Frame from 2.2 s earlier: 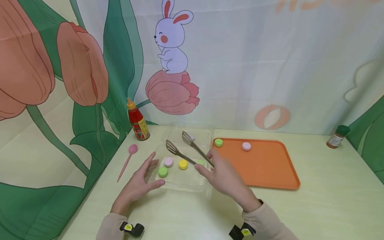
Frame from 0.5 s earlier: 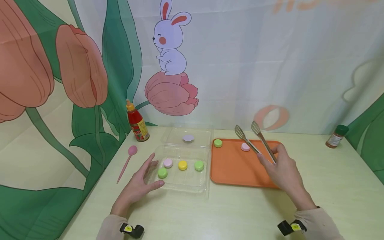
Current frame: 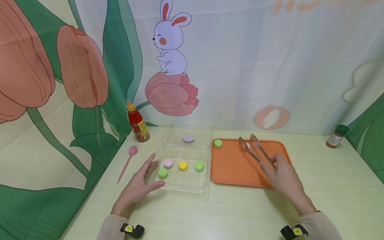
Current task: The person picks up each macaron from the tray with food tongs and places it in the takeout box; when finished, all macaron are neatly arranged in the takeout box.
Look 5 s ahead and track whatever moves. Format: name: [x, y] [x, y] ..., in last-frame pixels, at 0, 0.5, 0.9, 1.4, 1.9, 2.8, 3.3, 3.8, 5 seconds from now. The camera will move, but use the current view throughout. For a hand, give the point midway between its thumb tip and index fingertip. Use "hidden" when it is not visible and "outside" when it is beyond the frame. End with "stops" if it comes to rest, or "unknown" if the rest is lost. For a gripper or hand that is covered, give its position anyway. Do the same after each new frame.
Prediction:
metal food tongs: [260, 154] [259, 157] [259, 157] [258, 157] [256, 151] [202, 155] [192, 172] [193, 176] [196, 164]
pink macaron: [247, 146] [247, 146] [247, 146] [246, 146] [245, 139] [186, 142] [176, 165] [176, 173] [178, 175]
right hand: [258, 159] [258, 163] [258, 164] [258, 164] [257, 160] [212, 164] [204, 176] [204, 179] [208, 170]

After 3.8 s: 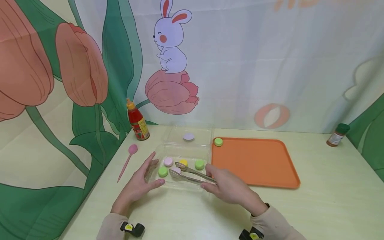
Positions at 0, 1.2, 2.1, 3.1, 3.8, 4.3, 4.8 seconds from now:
metal food tongs: [193, 175] [197, 163] [225, 137] [243, 130] [241, 141] [234, 147] [232, 149]
right hand: [204, 178] [209, 169] [231, 147] [246, 134] [241, 145] [238, 152] [235, 154]

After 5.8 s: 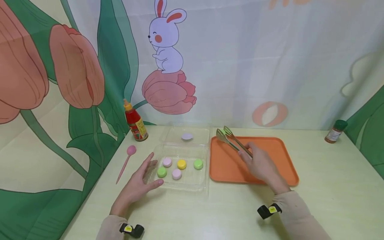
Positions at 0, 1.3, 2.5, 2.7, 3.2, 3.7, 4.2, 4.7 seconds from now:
metal food tongs: [234, 143] [214, 153] [207, 173] [206, 174] [207, 174] [221, 144] [262, 131] [310, 138]
green macaron: [223, 133] [197, 141] [194, 170] [193, 172] [194, 176] stops
right hand: [237, 148] [222, 161] [214, 175] [215, 176] [213, 174] [226, 148] [262, 137] [303, 143]

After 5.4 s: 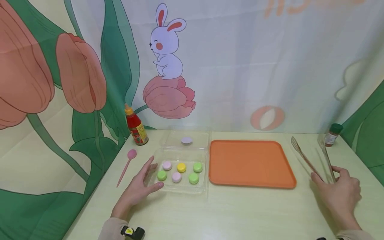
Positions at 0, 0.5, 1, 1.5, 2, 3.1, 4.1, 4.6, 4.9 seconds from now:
left hand: [161, 165] [161, 165] [160, 164] [158, 153] [160, 140] [164, 146] [163, 142] [158, 142] [156, 158]
right hand: [314, 166] [311, 172] [312, 166] [284, 146] [243, 137] [206, 149] [205, 142] [205, 148] [206, 161]

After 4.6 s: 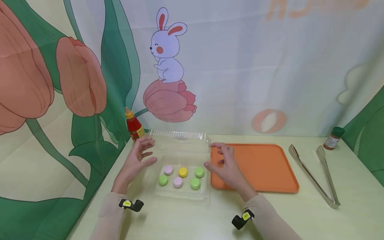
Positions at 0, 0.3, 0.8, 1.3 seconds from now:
clear hinged takeout box: [181, 165] [180, 172] stops
left hand: [158, 145] [156, 162] [154, 173] [153, 174]
right hand: [206, 152] [207, 165] [206, 177] [204, 178]

